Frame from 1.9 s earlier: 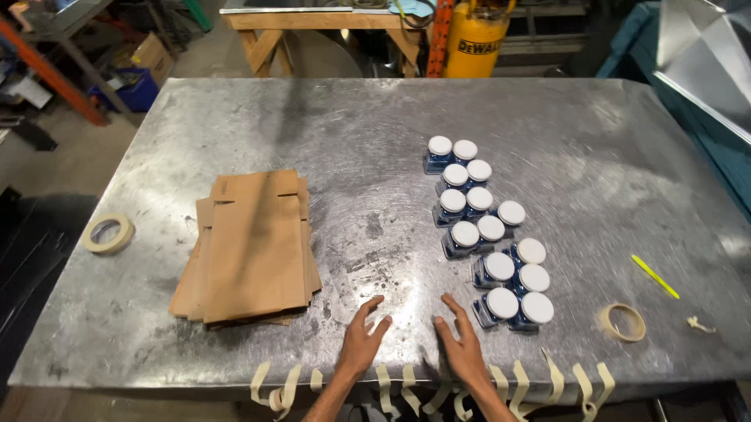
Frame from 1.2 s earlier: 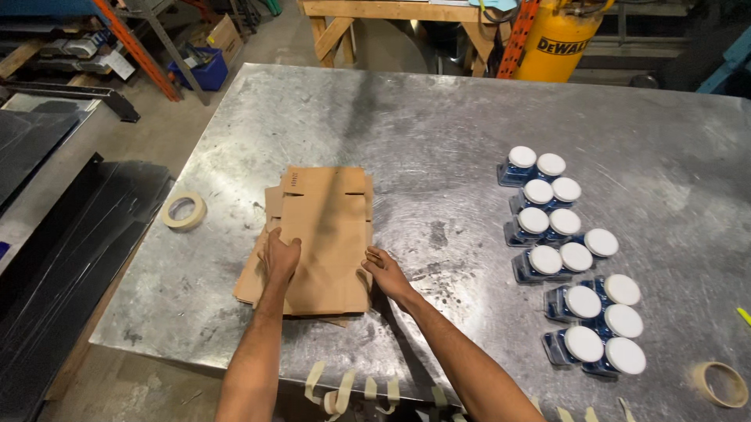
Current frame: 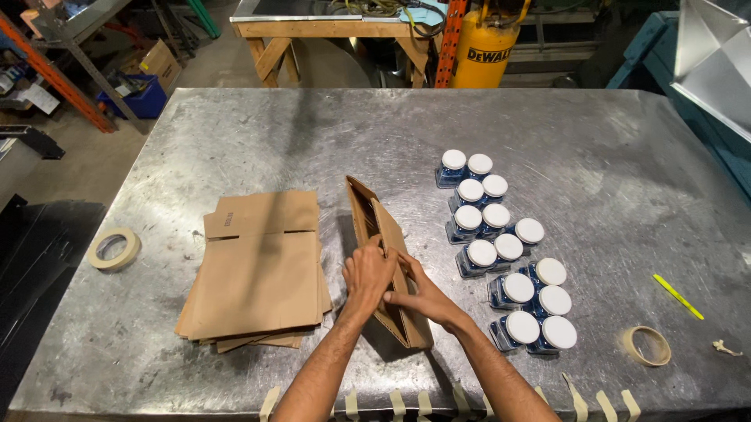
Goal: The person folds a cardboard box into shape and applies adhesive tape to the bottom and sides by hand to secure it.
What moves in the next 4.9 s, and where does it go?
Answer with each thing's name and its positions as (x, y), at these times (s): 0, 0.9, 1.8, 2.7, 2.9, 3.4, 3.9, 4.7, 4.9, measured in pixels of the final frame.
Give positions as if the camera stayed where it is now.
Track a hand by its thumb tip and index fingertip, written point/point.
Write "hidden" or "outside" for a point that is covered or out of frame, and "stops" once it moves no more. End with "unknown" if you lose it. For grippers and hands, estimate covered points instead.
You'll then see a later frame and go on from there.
narrow brown cardboard box: (387, 264) (399, 256) (403, 251) (394, 254) (396, 253) (395, 251) (396, 252) (386, 254) (401, 249)
left hand: (390, 251)/(383, 240) (374, 273)/(369, 244) (376, 217)/(376, 173) (374, 221)/(385, 201) (375, 219)/(383, 196) (383, 217)/(387, 207) (385, 215)/(382, 204) (371, 232)/(360, 236) (395, 218)/(380, 221)
right hand: (380, 298)/(397, 250) (426, 263)/(427, 242) (427, 263)/(426, 242) (425, 333)/(423, 271) (419, 321)/(424, 269) (415, 305)/(421, 262) (418, 298)/(414, 272) (410, 276)/(412, 259) (429, 259)/(437, 242)

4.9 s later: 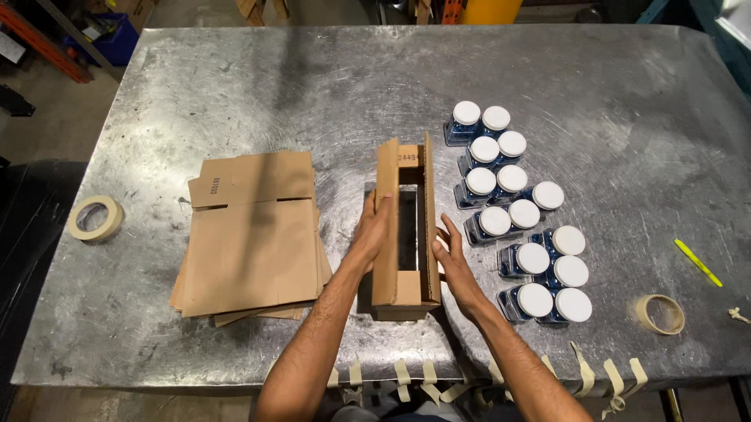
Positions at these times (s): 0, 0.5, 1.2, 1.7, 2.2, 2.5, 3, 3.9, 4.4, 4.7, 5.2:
narrow brown cardboard box: (406, 229) (407, 235) (409, 238) (409, 238) (411, 241) (405, 242) stops
left hand: (398, 188)/(381, 189) (402, 213)/(379, 201) (410, 233)/(382, 205) (419, 247)/(380, 208) (413, 263)/(395, 234) (409, 269)/(390, 229) (405, 286)/(391, 234) (415, 293)/(383, 264) (401, 298)/(376, 269) (408, 292)/(378, 262) (400, 291)/(375, 264)
right hand: (437, 235)/(445, 214) (411, 248)/(432, 211) (415, 257)/(436, 218) (409, 258)/(434, 218) (423, 258)/(442, 239) (421, 272)/(438, 242) (422, 292)/(434, 255) (422, 286)/(438, 258) (406, 303)/(431, 267) (417, 285)/(433, 259) (412, 277)/(429, 262)

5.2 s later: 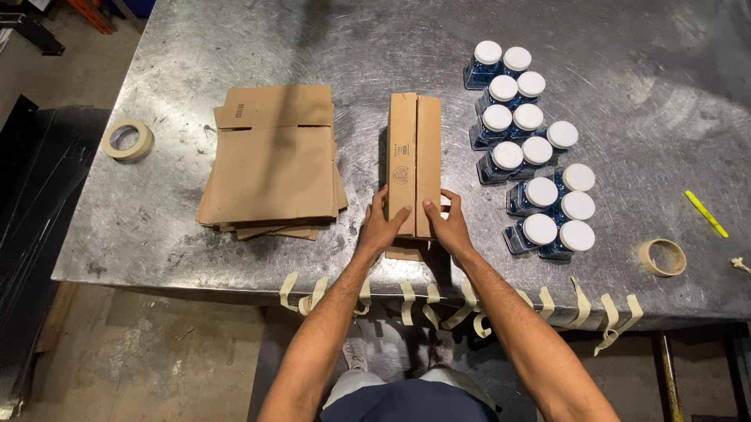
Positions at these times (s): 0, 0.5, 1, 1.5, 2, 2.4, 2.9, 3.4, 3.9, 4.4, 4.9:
strip of masking tape: (343, 295) (343, 295) (343, 295) (343, 295) (343, 295) (343, 295) (343, 295) (343, 295) (342, 302) (313, 343) (301, 339)
left hand: (410, 210)/(388, 189) (410, 193)/(390, 188) (421, 188)/(394, 176) (416, 199)/(391, 180) (418, 210)/(392, 189) (356, 222)/(359, 221) (328, 330)/(332, 332) (346, 316)/(338, 307) (354, 313)/(345, 309) (334, 354)/(335, 353) (326, 319)/(324, 311)
right hand: (423, 200)/(439, 191) (420, 186)/(433, 188) (424, 182)/(442, 178) (412, 195)/(442, 179) (415, 197)/(446, 177) (413, 196)/(446, 174) (417, 197)/(442, 174) (407, 195)/(440, 173) (415, 193)/(444, 173) (408, 198)/(441, 176) (408, 199)/(443, 175)

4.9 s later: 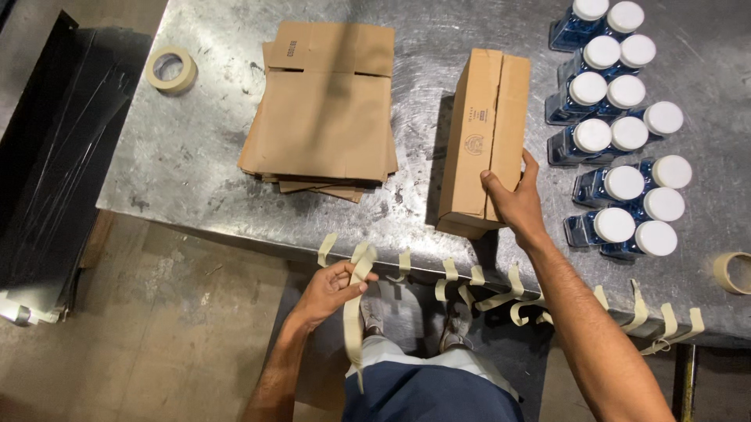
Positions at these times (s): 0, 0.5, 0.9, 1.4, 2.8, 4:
strip of masking tape: (353, 311) (364, 207) (373, 159) (427, 88) (500, 85) (486, 97)
left hand: (369, 287)/(367, 277) (365, 186)/(374, 181) (385, 130)/(371, 128) (428, 74)/(429, 74) (497, 66)/(492, 88) (511, 68)/(495, 84)
right hand: (476, 171)/(519, 148) (481, 170)/(522, 146) (485, 168)/(524, 147) (489, 167)/(525, 147) stops

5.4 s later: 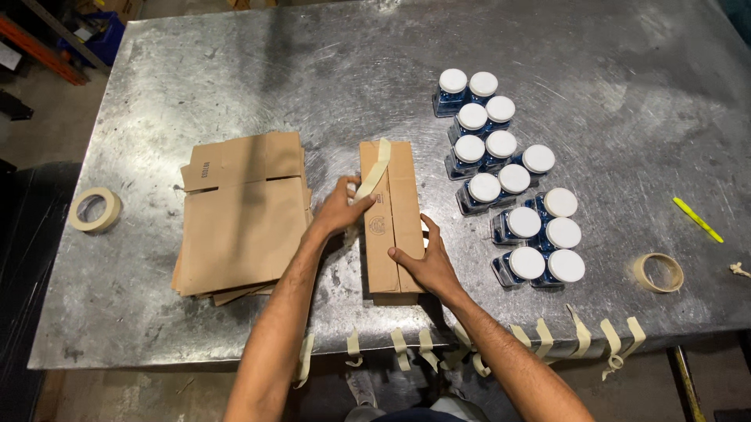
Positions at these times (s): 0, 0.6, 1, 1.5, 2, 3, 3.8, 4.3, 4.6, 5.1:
strip of masking tape: (364, 191) (384, 226) (391, 227) (390, 223) (390, 222) (386, 224) stops
left hand: (378, 198)/(360, 184) (389, 270)/(390, 274) (404, 288)/(405, 300) (396, 297)/(397, 305) (395, 301)/(389, 312) (391, 296)/(387, 275) (392, 299)/(394, 271) (391, 295)/(388, 266) (378, 243)/(373, 241) (383, 251)/(379, 259)

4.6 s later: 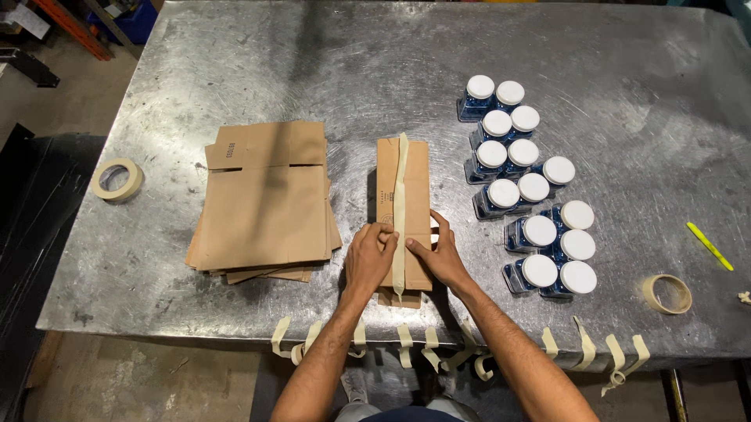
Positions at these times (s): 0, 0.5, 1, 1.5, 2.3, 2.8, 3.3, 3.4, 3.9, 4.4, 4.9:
left hand: (396, 235)/(390, 232) (399, 243)/(394, 251) (405, 255)/(392, 263) (408, 257)/(392, 265) (404, 257)/(394, 265) (406, 258)/(381, 263) (410, 280)/(402, 247) (411, 284)/(402, 246) (405, 292)/(405, 247) (401, 293)/(404, 248) (390, 296)/(401, 248)
right hand: (406, 238)/(432, 211) (406, 239)/(431, 210) (407, 239)/(429, 211) (408, 240)/(428, 212) (411, 239)/(428, 213) (412, 240)/(428, 213) (414, 243)/(408, 220) (414, 241)/(403, 220) (402, 201)/(397, 176) (399, 165)/(401, 141) (399, 240)/(423, 199)

